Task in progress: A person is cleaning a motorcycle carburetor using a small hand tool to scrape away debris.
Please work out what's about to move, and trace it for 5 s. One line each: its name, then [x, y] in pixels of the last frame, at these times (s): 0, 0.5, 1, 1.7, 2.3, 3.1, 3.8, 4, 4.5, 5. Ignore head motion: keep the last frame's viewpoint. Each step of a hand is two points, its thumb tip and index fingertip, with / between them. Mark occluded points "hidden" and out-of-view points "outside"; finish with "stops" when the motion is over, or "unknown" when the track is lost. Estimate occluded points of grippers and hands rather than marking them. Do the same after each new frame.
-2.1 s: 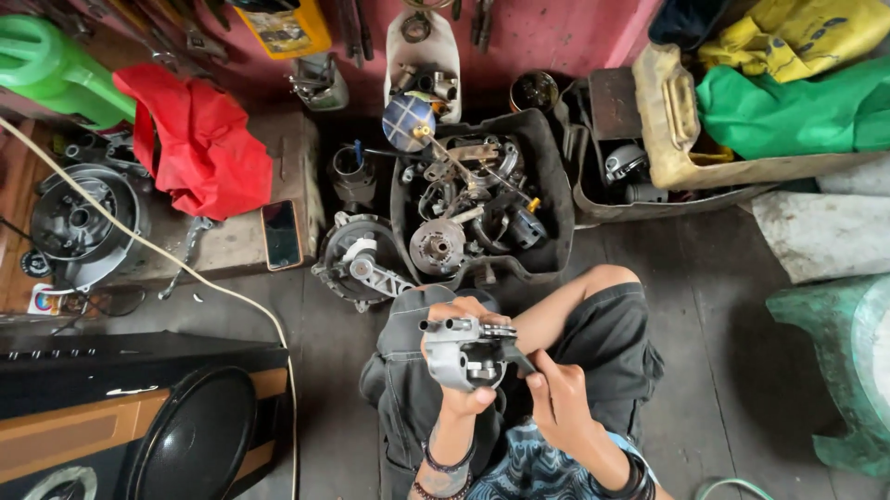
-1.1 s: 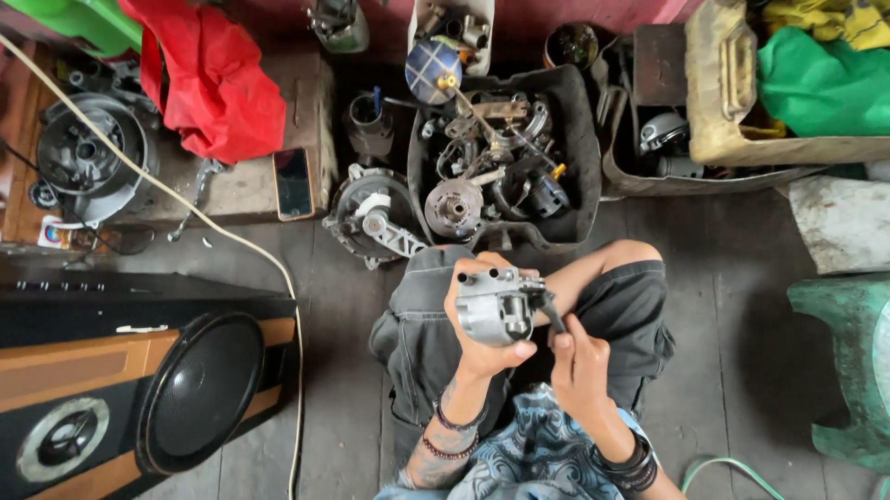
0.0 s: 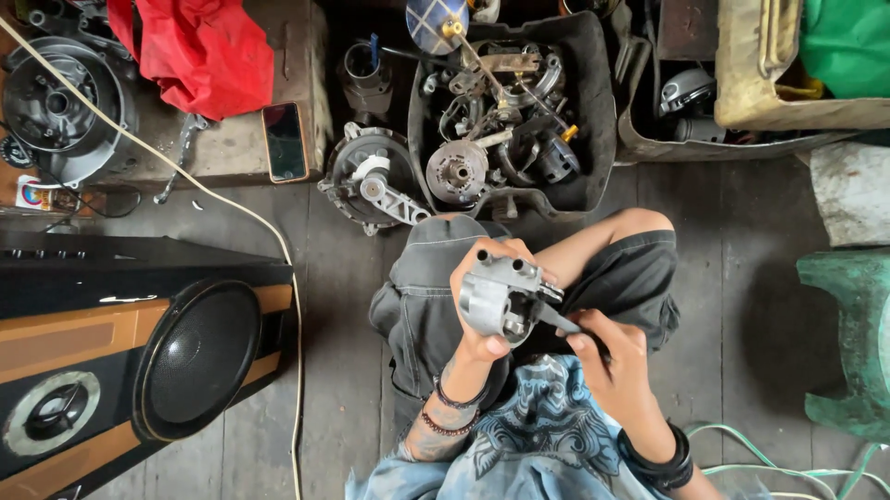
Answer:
silver metal carburetor part: [502, 297] [489, 291] [518, 284] [538, 305] [520, 301] [528, 306] [502, 302] [512, 306] stops
dark gray cleaning brush: [567, 325] [586, 336] [573, 334] [581, 336] [567, 349] [578, 333] [558, 344] [570, 323] stops
left hand: [510, 346]/[522, 263] [468, 333]/[500, 256] [526, 340]/[529, 253] [557, 351]/[548, 266] [529, 349]/[533, 269] [533, 354]/[536, 271] [503, 350]/[519, 268] [516, 355]/[528, 274] [526, 357]/[529, 275] [527, 357]/[532, 277]
right hand: [571, 332]/[568, 335] [591, 342]/[589, 335] [582, 340]/[579, 337] [589, 345]/[583, 346] [570, 354]/[564, 353] [578, 339]/[569, 335] [564, 348]/[556, 347] [574, 330]/[572, 327] stops

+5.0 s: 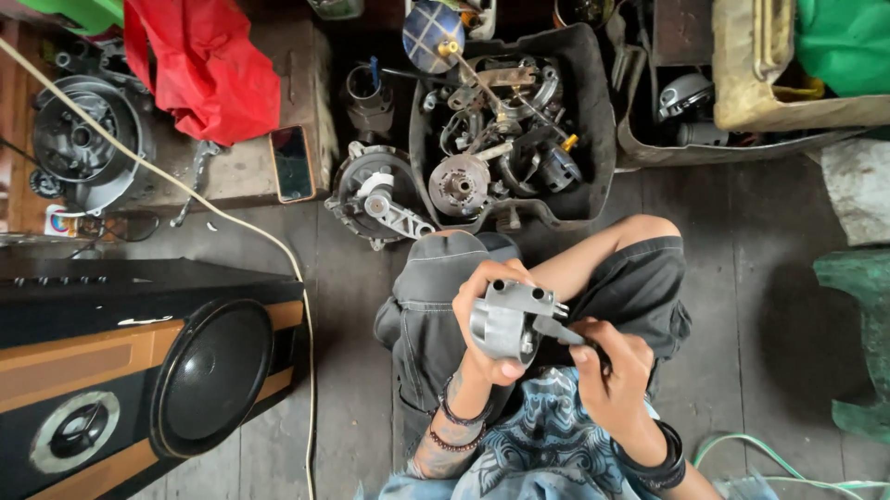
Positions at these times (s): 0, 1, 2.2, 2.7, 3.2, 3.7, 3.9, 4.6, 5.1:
silver metal carburetor part: [509, 319] [501, 310] [516, 301] [514, 309] [498, 313] [521, 293] [522, 295] [510, 294] [502, 302]
dark gray cleaning brush: [570, 336] [642, 306] [610, 258] [622, 254] [554, 333] [573, 301] [575, 280] [550, 327] [547, 322]
left hand: [523, 369]/[529, 288] [461, 328]/[514, 267] [508, 345]/[532, 281] [500, 335]/[507, 257] [457, 330]/[523, 281] [492, 278]/[529, 237] [510, 296]/[533, 245] [480, 278]/[498, 249] [466, 289]/[504, 256]
right hand: [573, 344]/[570, 340] [639, 317]/[621, 309] [593, 267]/[611, 262] [623, 265]/[627, 259] [566, 353]/[566, 327] [583, 318]/[581, 295] [585, 302]/[588, 275] [565, 342]/[568, 332] [558, 337]/[558, 334]

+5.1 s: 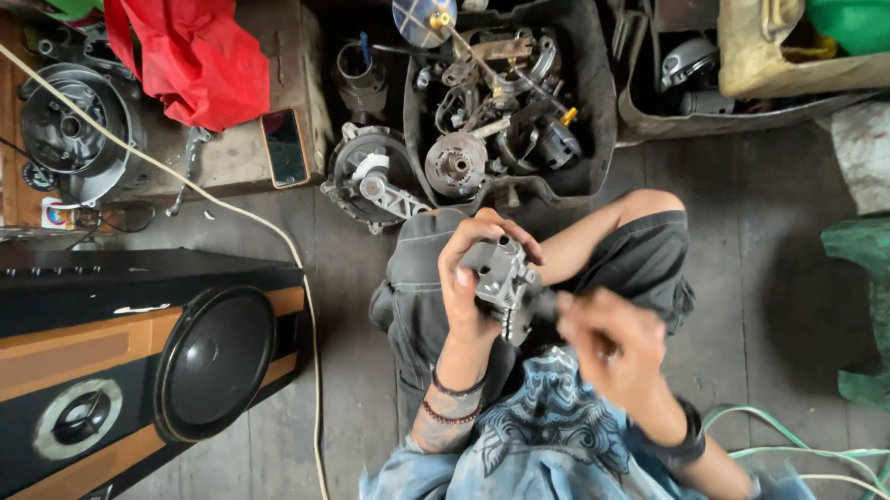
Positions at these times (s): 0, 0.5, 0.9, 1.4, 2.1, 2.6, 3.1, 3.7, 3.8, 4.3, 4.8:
silver metal carburetor part: [502, 285] [504, 293] [498, 296] [498, 298] [510, 294] [503, 283] [516, 277] [509, 275] [513, 279] [516, 275] [511, 269]
dark gray cleaning brush: [549, 306] [554, 301] [552, 309] [545, 340] [565, 297] [530, 341] [560, 288] [532, 343] [556, 301] [550, 320] [548, 322]
left hand: [465, 272]/[504, 238] [462, 294]/[493, 257] [468, 299]/[489, 263] [467, 294]/[484, 261] [481, 294]/[505, 259] [441, 269]/[490, 242] [459, 265]/[502, 238] [460, 262]/[496, 234] [469, 264]/[504, 235] [466, 263]/[501, 236] [471, 260]/[497, 229]
right hand: [561, 321]/[561, 317] [563, 309]/[563, 313] [563, 314]/[559, 316] [559, 348]/[561, 343] [572, 311]/[571, 302] [541, 335]/[538, 334] [572, 302]/[569, 309] [546, 344]/[553, 350] [564, 318]/[570, 316] [558, 329]/[560, 320] [559, 332]/[563, 327]

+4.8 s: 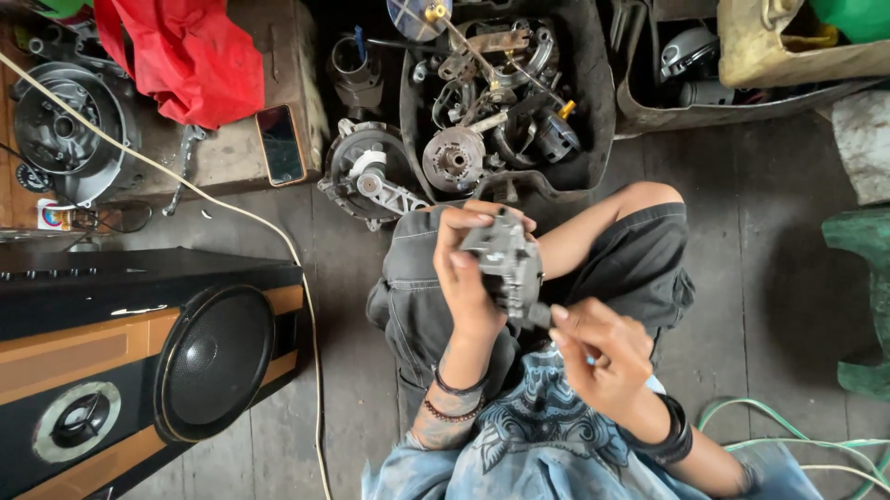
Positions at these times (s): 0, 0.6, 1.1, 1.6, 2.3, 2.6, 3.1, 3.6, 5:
silver metal carburetor part: [505, 264] [498, 275] [510, 277] [515, 281] [506, 274] [507, 276] [509, 278] [508, 283] [512, 272]
dark gray cleaning brush: [544, 317] [543, 316] [567, 290] [566, 267] [549, 288] [550, 286] [520, 346] [552, 284] [568, 256]
left hand: [464, 255]/[490, 224] [443, 266]/[483, 233] [450, 267]/[491, 238] [460, 264]/[504, 242] [461, 257]/[492, 231] [464, 257]/[492, 233] [467, 254]/[492, 235] [462, 263]/[497, 238] [490, 231]/[503, 223]
right hand: [555, 326]/[559, 321] [558, 324]/[559, 316] [574, 305]/[575, 293] [572, 283]/[572, 270] [563, 302]/[568, 302] [564, 301]/[569, 301] [541, 344]/[554, 354] [563, 302]/[568, 295] [577, 272]/[577, 258]

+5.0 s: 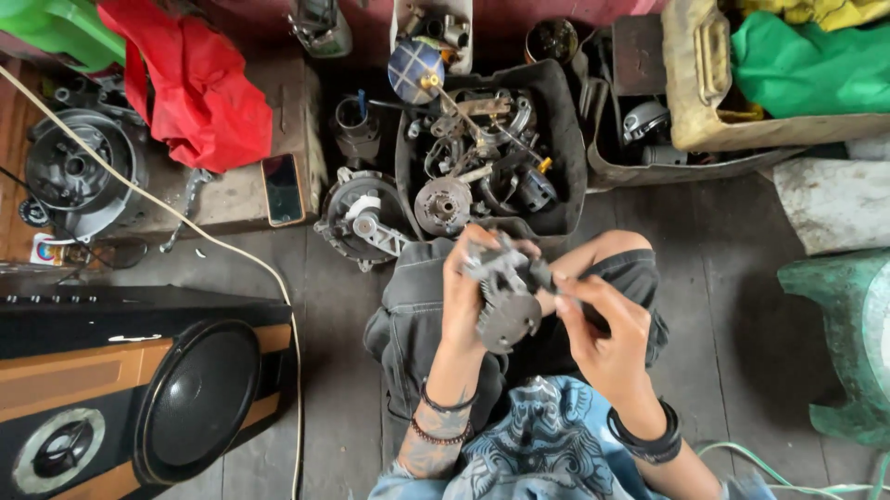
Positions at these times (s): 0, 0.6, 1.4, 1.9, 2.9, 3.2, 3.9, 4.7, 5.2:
silver metal carburetor part: [502, 294] [468, 282] [530, 253] [490, 248] [510, 271] [496, 268] [512, 282] [517, 275] [517, 273]
dark gray cleaning brush: [551, 283] [539, 335] [596, 279] [573, 274] [567, 282] [566, 282] [585, 302] [577, 296] [568, 301]
left hand: [483, 258]/[493, 252] [421, 240]/[463, 220] [489, 269]/[486, 218] [441, 267]/[498, 224] [523, 299]/[494, 240] [503, 300]/[505, 228] [474, 296]/[495, 225] [527, 294]/[527, 231] [540, 293]/[532, 241]
right hand: [559, 298]/[559, 285] [554, 344]/[552, 336] [570, 284]/[580, 289] [575, 295]/[576, 281] [576, 288]/[571, 286] [573, 283]/[570, 280] [591, 321]/[595, 299] [576, 316]/[588, 289] [573, 316]/[575, 288]

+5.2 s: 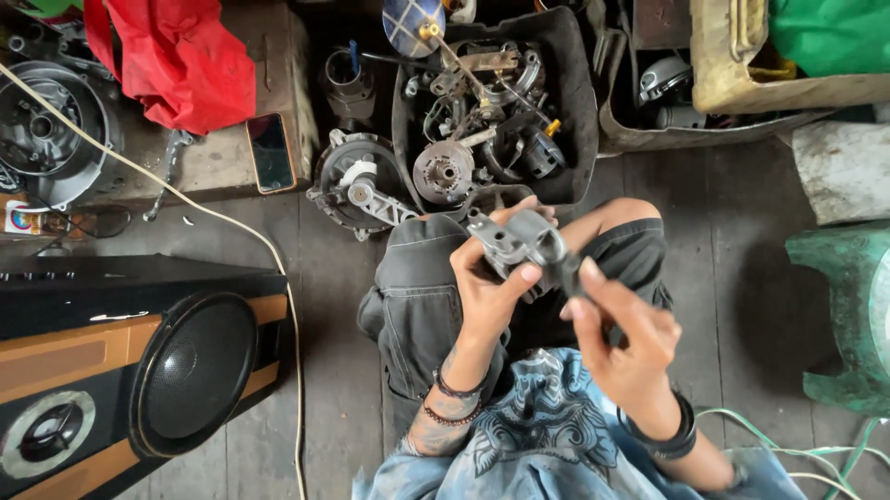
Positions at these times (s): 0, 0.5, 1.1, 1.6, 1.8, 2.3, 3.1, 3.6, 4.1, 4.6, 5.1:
silver metal carburetor part: [520, 247] [515, 247] [523, 242] [533, 246] [545, 255] [537, 277] [534, 313] [535, 317] [537, 335] [545, 327] [530, 326]
dark gray cleaning brush: [574, 278] [573, 279] [571, 284] [575, 292] [594, 276] [691, 232] [688, 182] [646, 176] [653, 218] [687, 177] [649, 229]
left hand: [545, 270]/[537, 212] [544, 272]/[531, 206] [515, 247]/[527, 199] [537, 272]/[539, 211] [550, 287]/[550, 224] [535, 295]/[550, 243] [513, 322]/[543, 287] [497, 329]/[531, 309] [514, 350]/[564, 318] [519, 341]/[550, 310] [514, 338]/[553, 311]
right hand: [580, 294]/[583, 264] [578, 293]/[579, 265] [576, 301]/[585, 273] [582, 312]/[589, 280] [610, 287]/[600, 260] [598, 299]/[578, 288] [592, 309]/[592, 306] [578, 313]/[565, 300] [586, 349]/[575, 340] [590, 306]/[582, 314] [578, 346]/[581, 353]

